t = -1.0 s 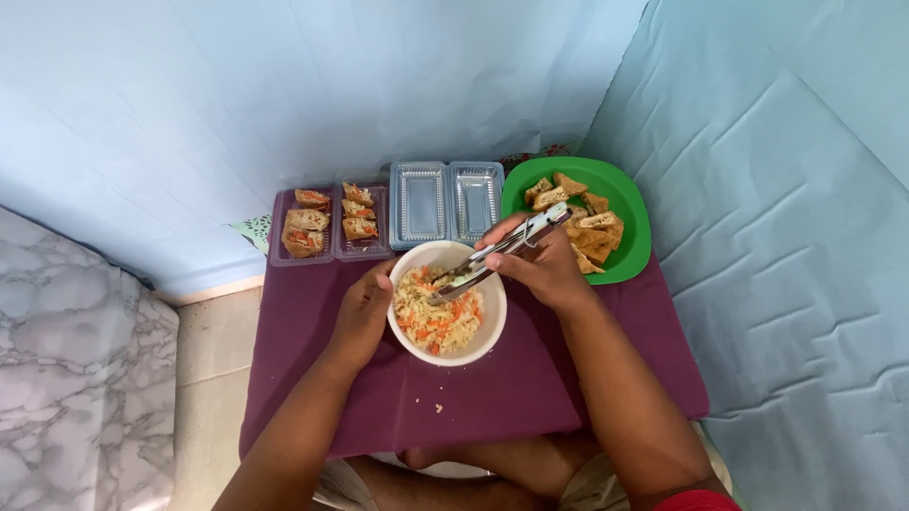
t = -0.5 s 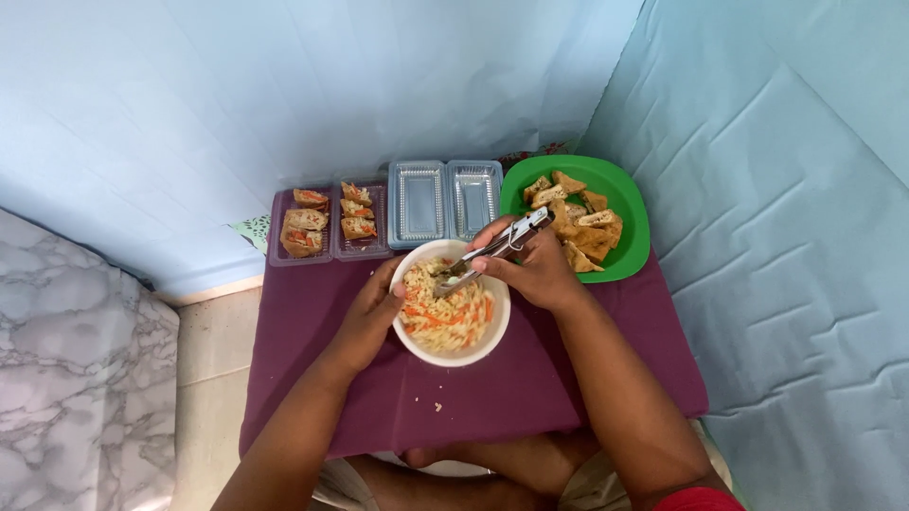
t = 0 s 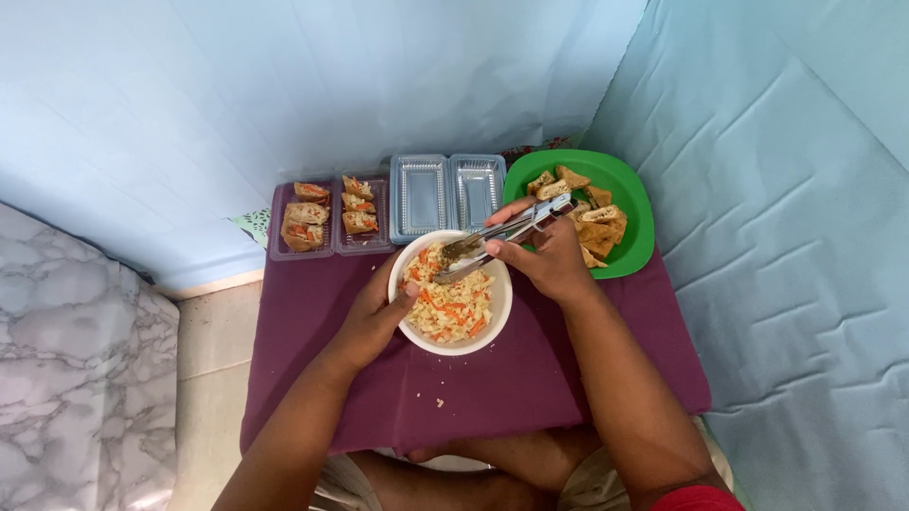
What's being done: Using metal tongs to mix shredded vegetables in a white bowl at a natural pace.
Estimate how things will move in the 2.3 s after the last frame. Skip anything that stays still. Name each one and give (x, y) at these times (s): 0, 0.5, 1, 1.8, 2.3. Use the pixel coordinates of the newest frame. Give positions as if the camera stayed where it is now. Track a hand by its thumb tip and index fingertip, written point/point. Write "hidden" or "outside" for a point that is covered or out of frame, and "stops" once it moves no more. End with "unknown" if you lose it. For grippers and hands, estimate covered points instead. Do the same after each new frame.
metal tongs: (504, 237) (510, 242) (498, 252) (506, 242) (488, 251)
left hand: (417, 281)/(430, 248) (380, 267)/(416, 259) (362, 264)/(413, 267) (383, 266)/(407, 260) (386, 259)/(402, 263)
right hand: (484, 243)/(493, 218) (492, 250)/(499, 224) (476, 270)/(481, 249) (491, 252)/(497, 225) (476, 262)/(471, 241)

